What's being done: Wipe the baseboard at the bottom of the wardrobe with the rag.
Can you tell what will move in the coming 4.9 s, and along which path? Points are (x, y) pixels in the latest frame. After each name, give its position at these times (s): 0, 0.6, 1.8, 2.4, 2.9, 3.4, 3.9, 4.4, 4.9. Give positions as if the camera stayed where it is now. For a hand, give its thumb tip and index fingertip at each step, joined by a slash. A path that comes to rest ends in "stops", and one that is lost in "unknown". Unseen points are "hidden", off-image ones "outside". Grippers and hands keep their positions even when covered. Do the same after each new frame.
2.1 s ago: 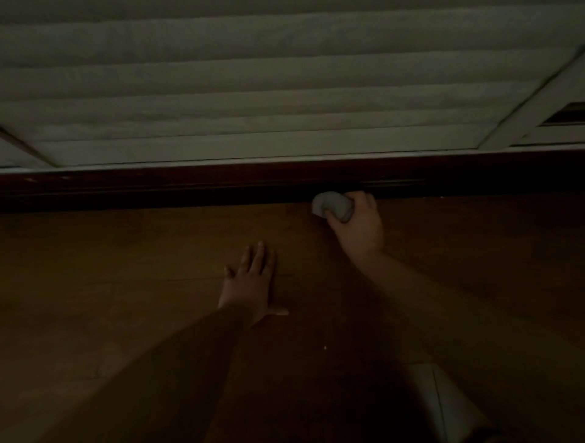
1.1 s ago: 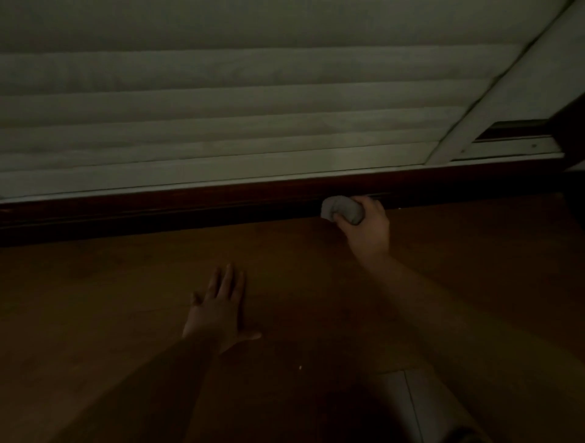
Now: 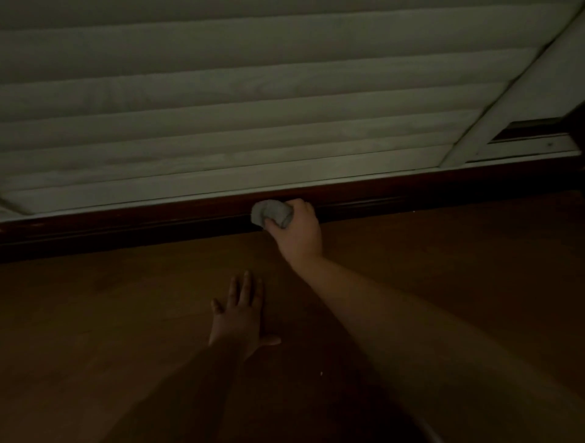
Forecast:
gray rag: (272, 212) (396, 198) (428, 264) (393, 226) (454, 213) (447, 210) (387, 210) (483, 198) (398, 202)
left hand: (278, 340)/(258, 277) (281, 339)/(277, 276) (357, 294)/(359, 245) (358, 271)/(365, 243) stops
right hand: (267, 221)/(283, 211) (389, 205)/(406, 196) (421, 270)/(441, 256) (387, 231)/(403, 220) (446, 220)/(462, 209) (436, 216)/(456, 208) (382, 215)/(394, 202) (474, 203)/(490, 192) (392, 207)/(406, 196)

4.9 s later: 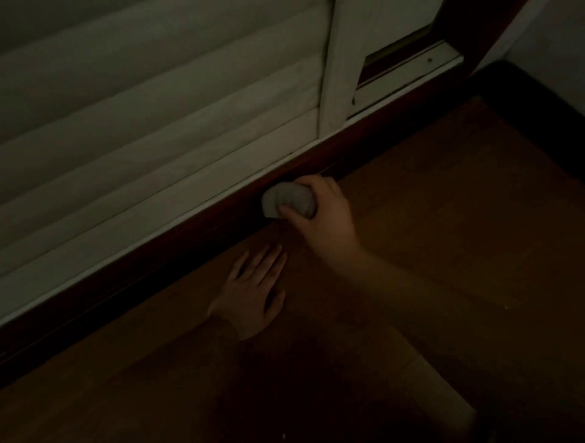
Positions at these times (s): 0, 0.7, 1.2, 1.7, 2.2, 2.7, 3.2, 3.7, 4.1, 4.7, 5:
gray rag: (289, 198) (386, 137) (434, 186) outside (545, 226) (559, 188) (513, 148) (388, 177) (374, 170) (449, 127) (387, 160)
left hand: (282, 290)/(281, 254) (282, 289)/(282, 253) (289, 295)/(287, 255) (293, 291)/(293, 253) (312, 307)/(292, 254) (407, 131)/(423, 98) (415, 97)/(420, 68) (409, 99)/(416, 69) (410, 98)/(416, 71) (411, 96)/(415, 71) (409, 88)/(416, 71)
right hand: (285, 208)/(297, 187) (375, 148)/(387, 128) (424, 204)/(423, 167) outside (529, 240)/(548, 205) (545, 194)/(561, 171) (498, 158)/(506, 136) (377, 184)/(392, 167) (373, 178)/(382, 163) (441, 131)/(460, 120) (377, 165)/(394, 146)

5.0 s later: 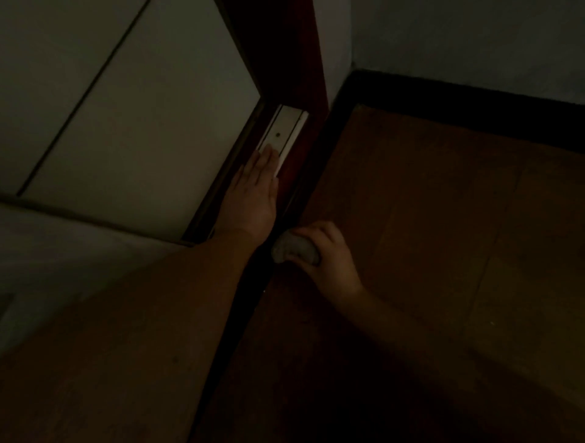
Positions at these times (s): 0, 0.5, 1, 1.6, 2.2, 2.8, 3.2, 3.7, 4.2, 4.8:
gray rag: (295, 248) (307, 186) (346, 107) (323, 224) (316, 200) (349, 136) (362, 104) (370, 93) (358, 110) (304, 210)
left hand: (272, 177)/(272, 151) (271, 180)/(271, 153) (274, 180)/(272, 152) (277, 175)/(275, 144) (297, 148)/(295, 114) stops
right hand: (289, 257)/(294, 230) (305, 198)/(311, 173) (339, 113)/(354, 99) (319, 234)/(329, 208) (318, 211)/(324, 186) (355, 146)/(359, 127) (364, 115)/(376, 102) (363, 103)/(383, 96) (354, 121)/(364, 101) (302, 228)/(302, 201)

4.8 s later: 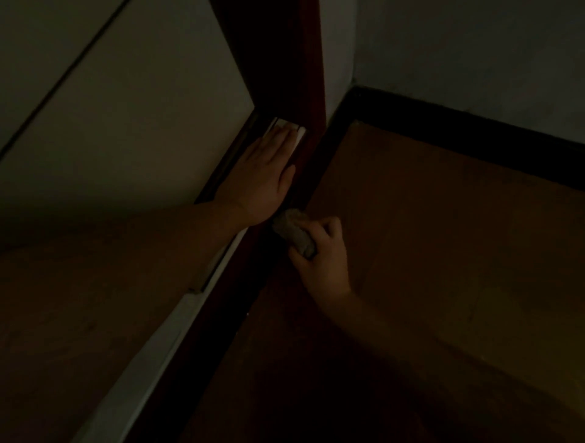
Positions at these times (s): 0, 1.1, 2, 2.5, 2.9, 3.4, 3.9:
gray rag: (295, 231) (381, 126) (573, 192) (499, 201) (478, 185) (377, 115) (401, 107)
left hand: (290, 166)/(292, 128) (297, 172)/(292, 132) (298, 177)/(304, 146) (353, 222)/(354, 181) (383, 263)/(378, 227) (382, 263)/(378, 229) (379, 265)/(375, 232)
right hand: (292, 250)/(294, 222) (382, 134)/(399, 125) (564, 203)/outside (491, 211)/(518, 202) (467, 195)/(495, 184) (372, 125)/(388, 114) (395, 115)/(411, 105)

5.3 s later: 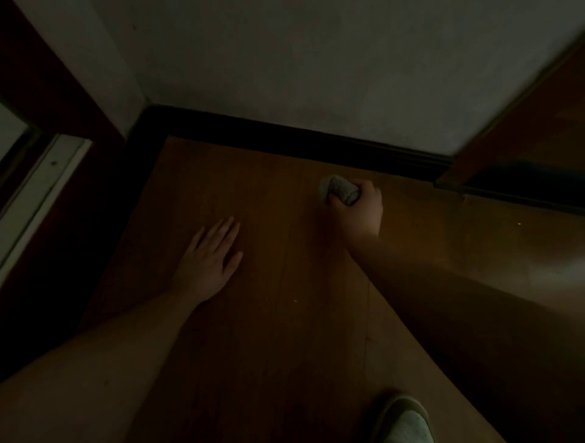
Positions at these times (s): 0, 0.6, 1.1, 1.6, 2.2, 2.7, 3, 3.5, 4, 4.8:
gray rag: (340, 188) (306, 158) (389, 171) (435, 179) (393, 177) (347, 148) (427, 167) (441, 168) (333, 172) (204, 151)
left hand: (240, 251)/(234, 220) (240, 251)/(236, 222) (242, 252)/(244, 225) (252, 264)/(261, 236) (249, 262)/(259, 234) (249, 263)/(259, 235) (249, 262)/(258, 235) (250, 260)/(260, 235) (247, 257)/(250, 229) (184, 251)/(175, 223)
right hand: (332, 196)/(346, 184) (302, 164)/(316, 158) (386, 177)/(400, 172) (434, 184)/(448, 176) (388, 185)/(402, 178) (341, 155)/(354, 147) (423, 175)/(438, 166) (432, 177)/(454, 172) (324, 177)/(340, 170) (201, 160)/(216, 145)

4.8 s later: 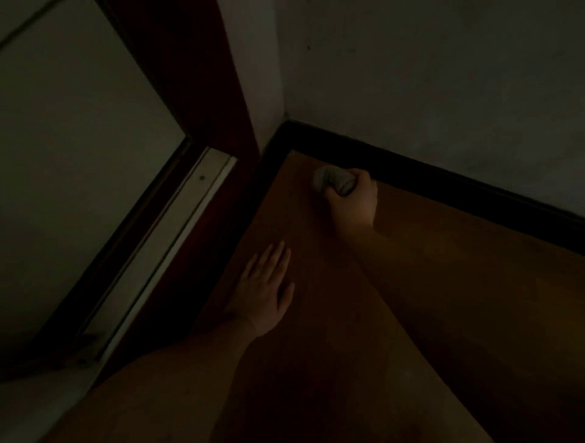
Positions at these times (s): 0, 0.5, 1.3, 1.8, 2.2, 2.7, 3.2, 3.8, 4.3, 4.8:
gray rag: (334, 179) (297, 154) (416, 190) (457, 206) (492, 220) (572, 249) outside (380, 187) (297, 135) (355, 157)
left hand: (292, 281)/(286, 247) (292, 283)/(286, 250) (292, 285)/(287, 250) (354, 313)/(326, 253) (409, 347)/(374, 265) (410, 349)/(382, 268) (410, 347)/(383, 270) (308, 260)/(298, 228) (308, 264)/(298, 235) (313, 265)/(296, 233)
right hand: (330, 189)/(347, 174) (297, 161)/(311, 150) (414, 196)/(431, 193) (455, 213)/(475, 209) (489, 229)/(510, 222) (563, 257)/outside outside (373, 192)/(392, 184) (294, 140)/(310, 135) (353, 161)/(363, 154)

